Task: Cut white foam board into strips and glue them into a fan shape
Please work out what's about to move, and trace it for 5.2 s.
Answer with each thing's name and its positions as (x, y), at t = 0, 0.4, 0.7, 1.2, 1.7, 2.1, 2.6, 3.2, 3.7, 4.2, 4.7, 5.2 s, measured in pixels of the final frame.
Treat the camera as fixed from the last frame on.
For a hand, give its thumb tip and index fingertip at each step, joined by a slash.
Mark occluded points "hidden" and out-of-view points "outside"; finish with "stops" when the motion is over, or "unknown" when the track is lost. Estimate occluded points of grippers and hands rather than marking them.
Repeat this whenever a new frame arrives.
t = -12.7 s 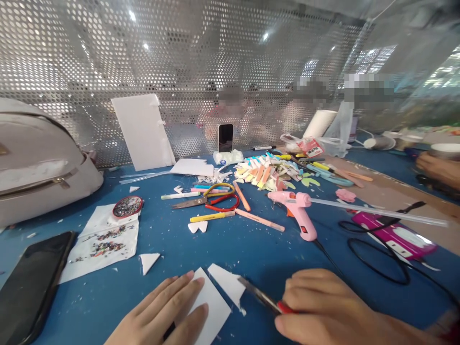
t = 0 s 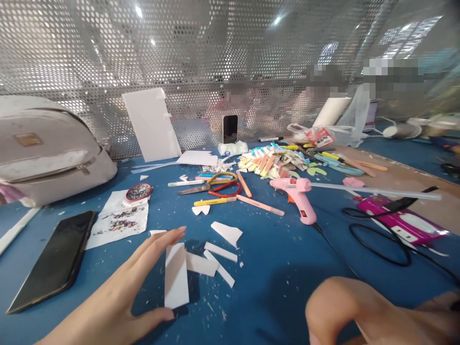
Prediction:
red utility knife: hidden hidden (254, 317) (249, 291) (240, 232) (245, 226) (274, 248) (296, 248) (295, 257) (291, 268) (287, 266) (284, 259)
small white foam board piece: (176, 275) (174, 284) (175, 283) (159, 205) (187, 148) hidden hidden hidden hidden hidden hidden hidden
white foam strip: (201, 268) (201, 268) (194, 275) (201, 277) stops
white foam strip: (202, 260) (202, 260) (194, 267) (203, 269) stops
rectangular white foam sheet: (196, 158) (196, 158) (196, 158) (196, 158) (196, 158) (196, 158) (196, 158) (196, 158) (196, 158) (196, 158) (208, 156) (203, 140)
left hand: (165, 289)/(175, 233) (159, 302)/(176, 238) (154, 308)/(176, 235) (155, 217)/(150, 172) (195, 143)/(193, 134) (219, 201)/(218, 197) (231, 223)/(227, 219) (229, 218)/(232, 213) (243, 260)/(247, 255) (219, 155)/(219, 149) (204, 163)/(204, 157) (203, 136)/(202, 128)

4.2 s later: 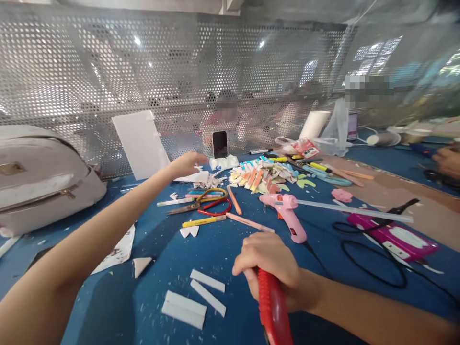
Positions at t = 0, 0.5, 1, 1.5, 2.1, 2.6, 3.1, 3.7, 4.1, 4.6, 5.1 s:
red utility knife: (272, 302) (267, 302) (265, 296) (264, 296) (240, 301) (223, 234) (235, 232) stops
white foam strip: (183, 315) (183, 315) (183, 315) (183, 315) (183, 315) (182, 313) (180, 296) (179, 284) (171, 307) stops
white foam strip: (186, 303) (186, 303) (186, 303) (186, 303) (186, 303) (187, 301) (182, 289) (188, 277) (190, 276) (182, 285) (190, 279)
rectangular white foam sheet: (190, 177) (198, 171) (192, 156) (192, 152) (188, 152) stops
left hand: (207, 171)/(207, 165) (194, 179)/(194, 173) (192, 153)/(191, 145) (190, 152)/(188, 144) (183, 161)/(188, 156) (177, 297)/(179, 292) (169, 292)/(172, 289) (174, 274)/(175, 257) (174, 283)/(175, 274) (175, 261)/(165, 288) (215, 173)/(214, 165)
right hand: (243, 267)/(238, 275) (243, 272)/(238, 281) (242, 269)/(236, 277) (239, 270)/(236, 279) (226, 276)/(222, 272) (224, 243)/(214, 234) (181, 285)/(186, 293) (191, 280)/(193, 278) (191, 277)/(192, 275) (183, 287)/(195, 282) (191, 283)/(201, 279)

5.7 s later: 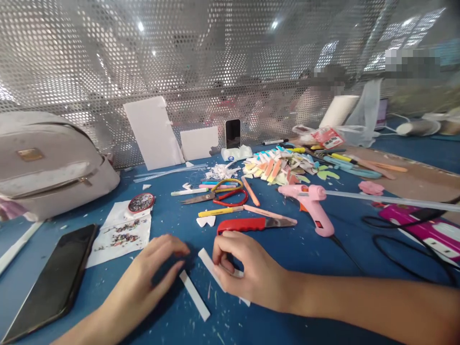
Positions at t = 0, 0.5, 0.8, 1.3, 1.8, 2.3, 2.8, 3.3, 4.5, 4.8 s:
white foam strip: (195, 294) (194, 302) (184, 301) (176, 287) (180, 296) (185, 305) (185, 307) (186, 305) (190, 310) (190, 310)
white foam strip: (211, 267) (209, 263) (211, 280) (202, 290) (196, 288) (198, 304) (199, 306) stops
white foam strip: (243, 299) (243, 299) (243, 299) (240, 295) (237, 291) (234, 287) (238, 290) (222, 299) (215, 307) (215, 307)
white foam strip: (238, 274) (238, 274) (238, 274) (238, 274) (238, 274) hidden hidden hidden (227, 269) (225, 284)
left hand: (181, 257)/(190, 255) (175, 285)/(185, 291) (173, 282)/(184, 290) (175, 291)/(182, 277) unknown
right hand: (217, 269)/(224, 270) (215, 264)/(218, 267) (219, 275)/(210, 279) (208, 286)/(206, 296) (204, 291)/(203, 274) (242, 305)/(199, 270) (254, 309)/(204, 277) (227, 331)/(201, 271) (228, 278)/(214, 262) (231, 318)/(209, 265)

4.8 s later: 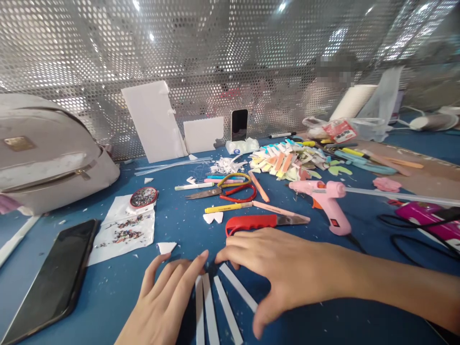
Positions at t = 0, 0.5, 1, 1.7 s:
white foam triangle: (166, 247) (166, 247) (168, 258) (169, 278)
heart-shaped white foam piece: (213, 218) (213, 218) (213, 218) (221, 236)
left hand: (216, 339)/(204, 254) (178, 262)/(177, 226) (172, 264)/(178, 239) (174, 280)/(185, 251)
right hand: (247, 324)/(220, 266) (245, 326)/(222, 268) (228, 236)/(216, 227) (243, 237)/(231, 247)

